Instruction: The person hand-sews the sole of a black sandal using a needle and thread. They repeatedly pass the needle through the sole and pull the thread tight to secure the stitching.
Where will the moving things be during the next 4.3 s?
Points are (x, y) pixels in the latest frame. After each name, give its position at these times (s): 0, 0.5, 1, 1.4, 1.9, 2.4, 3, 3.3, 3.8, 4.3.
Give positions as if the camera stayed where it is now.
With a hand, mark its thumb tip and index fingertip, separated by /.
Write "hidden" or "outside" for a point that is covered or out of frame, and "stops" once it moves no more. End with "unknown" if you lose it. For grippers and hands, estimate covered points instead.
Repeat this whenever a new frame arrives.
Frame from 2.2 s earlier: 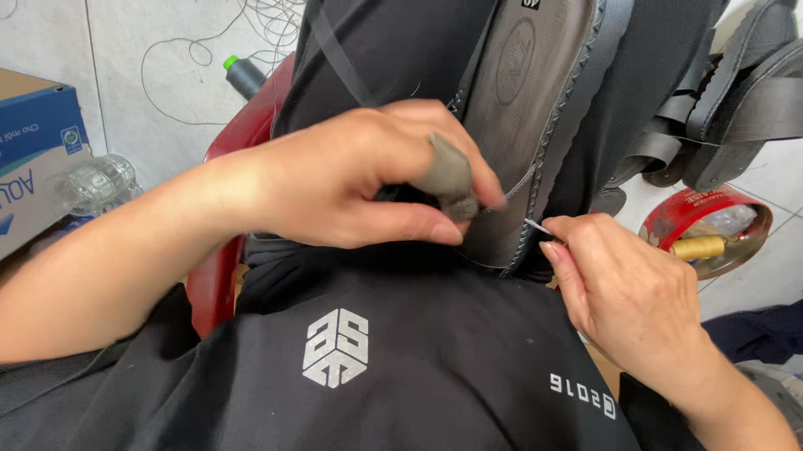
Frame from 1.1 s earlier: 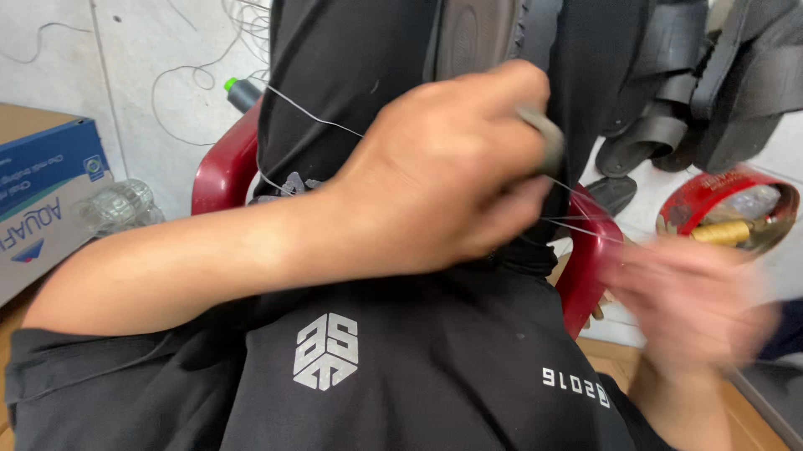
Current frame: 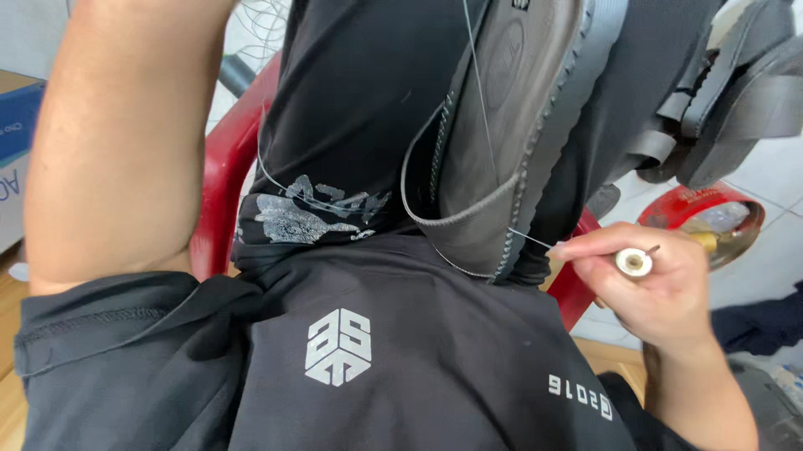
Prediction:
black sandal with size 40 sticker: (508, 125) (497, 166) (496, 188) (507, 113) (506, 115) (502, 132) (502, 132) (502, 132) (502, 132) (508, 114)
wooden-handled sewing awl: (634, 262) (561, 240) (536, 232) (542, 228) (581, 237) (616, 234) (655, 238) (678, 241) (638, 243) (549, 232)
gray sewing thread: (483, 113) (525, 240) (516, 249) (292, 98) (311, 111) (358, 149) (522, 233) (522, 238) (535, 229) (413, 84)
left hand: (430, 195)/(432, 149) (478, 180)/(507, 64) (508, 187)/(528, 76) (458, 223)/(462, 227) (457, 214)/(437, 216) (533, 322)/(524, 311) (414, 200)/(400, 189) (404, 249)/(392, 263) (426, 93)/(405, 126) (480, 231)/(461, 212)
right hand: (585, 262)/(571, 259) (583, 246)/(544, 222) (545, 252)/(547, 238) (555, 239)/(553, 230) (562, 242)/(534, 211) (579, 274)/(558, 233) (671, 271)/(673, 241) (622, 273)/(631, 214) (574, 246)/(580, 217) (575, 246)/(537, 215)

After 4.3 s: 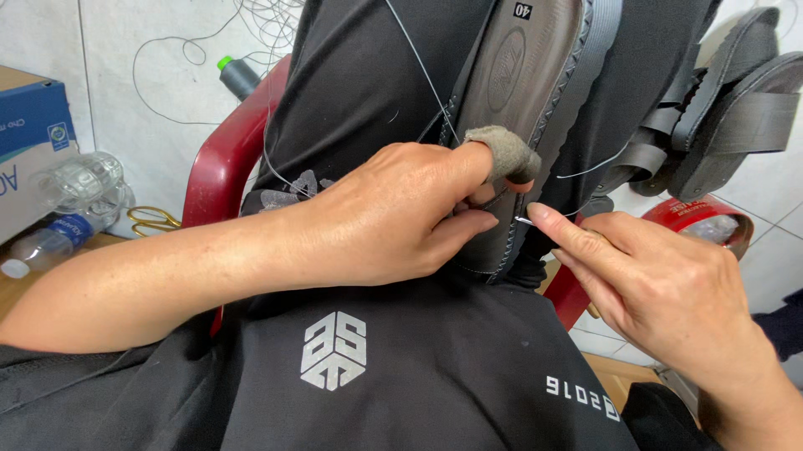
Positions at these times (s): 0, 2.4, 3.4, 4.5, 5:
black sandal with size 40 sticker: (517, 113) (519, 129) (519, 129) (519, 129) (509, 170)
wooden-handled sewing awl: (552, 232) hidden (613, 240) (566, 236) (608, 248)
gray sewing thread: (427, 81) (536, 220) (527, 111) (475, 137) (506, 190)
left hand: (487, 226)/(469, 207) (429, 192)/(382, 188) (370, 78)/(333, 76) (482, 65)/(413, 66) (517, 192)/(574, 62)
right hand: (577, 246)/(541, 215) (756, 326)/(758, 317) (576, 263)/(557, 248) (586, 242)/(555, 220) (609, 251)/(558, 213)

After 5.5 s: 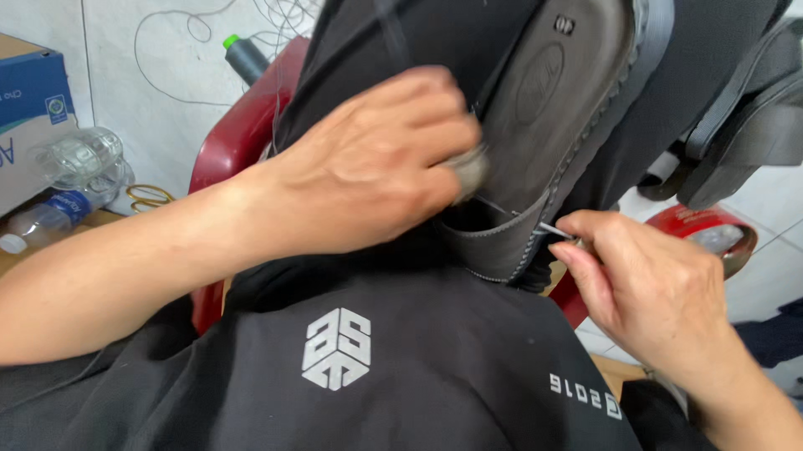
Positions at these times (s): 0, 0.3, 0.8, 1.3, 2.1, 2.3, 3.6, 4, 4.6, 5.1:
wooden-handled sewing awl: (575, 241) (580, 244) (583, 259) (585, 271) (619, 242) (640, 228) (568, 240) (570, 250) (618, 252) (620, 254)
gray sewing thread: (489, 204) (336, 85) (353, 125) (394, 139) (521, 245) (537, 232) (379, 35) (343, 111) (383, 144) (541, 212)
left hand: (482, 159)/(437, 184) (496, 212)/(492, 206) (565, 226)/(539, 244) (529, 337)/(515, 342) (417, 269)/(366, 252) (536, 236)/(520, 250) (465, 182)/(428, 202) (499, 217)/(486, 206) (538, 332)/(543, 305) (477, 204)/(472, 188)
right hand: (561, 248)/(572, 233) (552, 249)/(572, 219) (676, 270)/(643, 217) (531, 293)/(516, 278) (566, 237)/(565, 240) (574, 235)/(576, 242) (571, 249)/(569, 237) (555, 257)/(567, 227) (573, 278)/(566, 246) (725, 323)/(723, 288)

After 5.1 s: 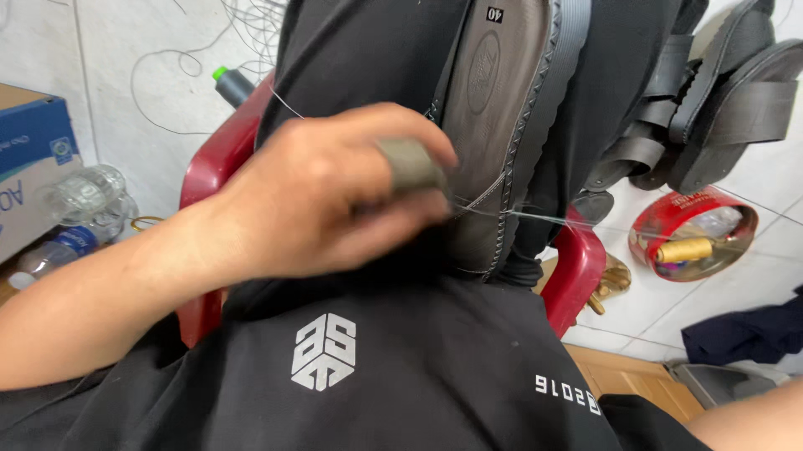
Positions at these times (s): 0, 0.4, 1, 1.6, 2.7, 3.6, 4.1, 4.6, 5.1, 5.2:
wooden-handled sewing awl: (601, 249) (598, 249) (543, 233) (539, 218) (550, 221) (588, 233) (610, 239) (608, 226) (607, 212) (598, 212)
gray sewing thread: (527, 215) (500, 234) (461, 122) (470, 122) (396, 47) (554, 214) (398, 147) (499, 223) (493, 118) (495, 118)
left hand: (439, 207)/(435, 193) (432, 275)/(448, 288) (440, 225)/(446, 204) (462, 321)/(471, 300) (464, 181)/(435, 201) (535, 184)/(496, 208) (501, 308)/(502, 321) (415, 197)/(377, 190) (405, 18)/(416, 72) (412, 40)/(413, 81)
right hand: (718, 309)/(711, 276) (550, 299)/(545, 230) (571, 266)/(551, 232) (585, 245)/(547, 208) (553, 233)/(551, 224) (670, 248)/(631, 190) (555, 274)/(537, 240) (719, 268)/(736, 229) (542, 227)/(541, 226) (539, 225)/(538, 224)

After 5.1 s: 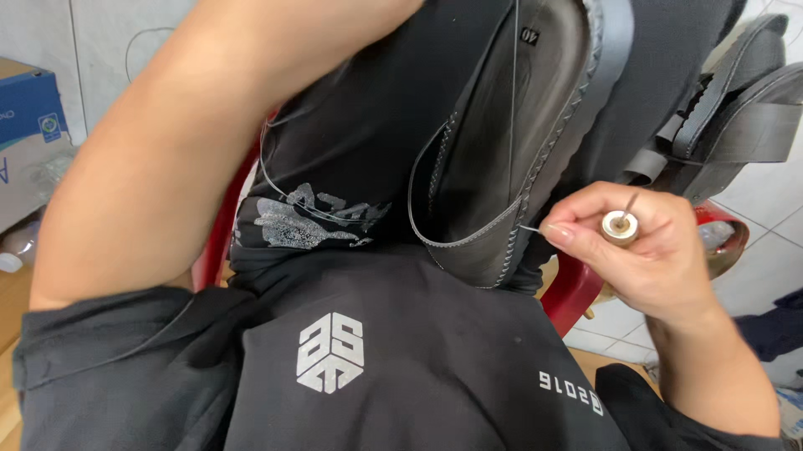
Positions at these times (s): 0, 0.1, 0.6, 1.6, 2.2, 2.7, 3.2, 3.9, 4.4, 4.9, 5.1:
black sandal with size 40 sticker: (514, 138) (514, 138) (520, 131) (527, 125) (530, 136) (530, 136) (530, 136) (523, 133) (526, 121) stops
wooden-handled sewing awl: (620, 227) (610, 225) (590, 239) (526, 224) (624, 245) (699, 262) (646, 255) (547, 219) (575, 223) (564, 220) (568, 232)
gray sewing thread: (513, 125) (516, 126) (440, 102) (327, 126) (563, 220) (527, 212) (537, 229) (447, 111) (447, 111) (348, 32) (315, 106)
left hand: (431, 15)/(439, 75) (438, 40)/(435, 84) (480, 258)/(440, 243) (477, 224)/(449, 214) (503, 183)/(487, 168) (424, 302)/(348, 274) (480, 217)/(481, 190) (474, 304)/(505, 245) (474, 294)/(531, 250) (456, 180)/(436, 194) (494, 232)/(496, 226)
right hand: (552, 237)/(550, 236) (548, 235)/(547, 233) (587, 245)/(539, 215) (556, 248)/(537, 215) (691, 248)/(694, 229) (645, 259)/(668, 238) (591, 250)/(591, 227) (598, 239)/(557, 207) (570, 238)/(565, 226) (558, 232)/(562, 202) (538, 244)/(558, 204)

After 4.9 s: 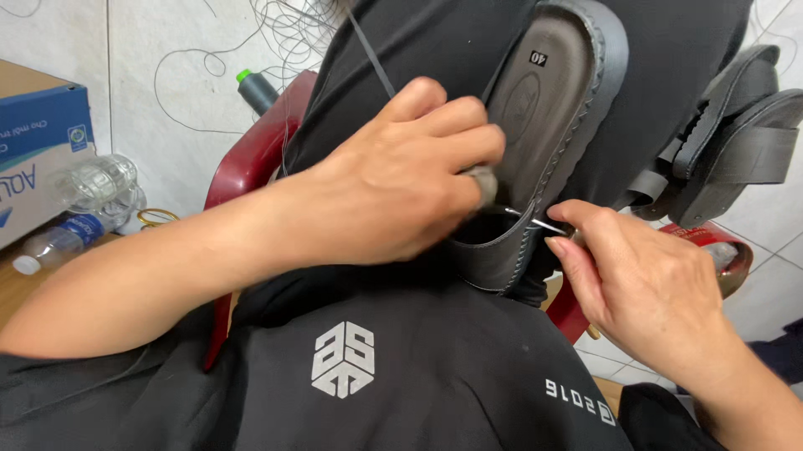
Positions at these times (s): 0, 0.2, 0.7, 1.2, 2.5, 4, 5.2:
black sandal with size 40 sticker: (537, 144) (534, 141) (542, 103) stops
wooden-handled sewing awl: (567, 233) (571, 243) hidden hidden (605, 228) hidden (620, 245)
gray sewing thread: (373, 56) (340, 120) (376, 141) (414, 174) (525, 221) (357, 144) (520, 217)
left hand: (467, 190)/(448, 202) (503, 237)/(504, 232) (565, 202)/(554, 235) (491, 321)/(495, 318) (452, 21)/(436, 46) (580, 231)/(523, 237) (463, 207)/(450, 176)
right hand: (562, 244)/(566, 216) (543, 255)/(561, 216) (641, 270)/(611, 220) (659, 295)/(656, 277) (614, 267)/(609, 211) (681, 270)/(655, 231) (575, 283)/(580, 230)

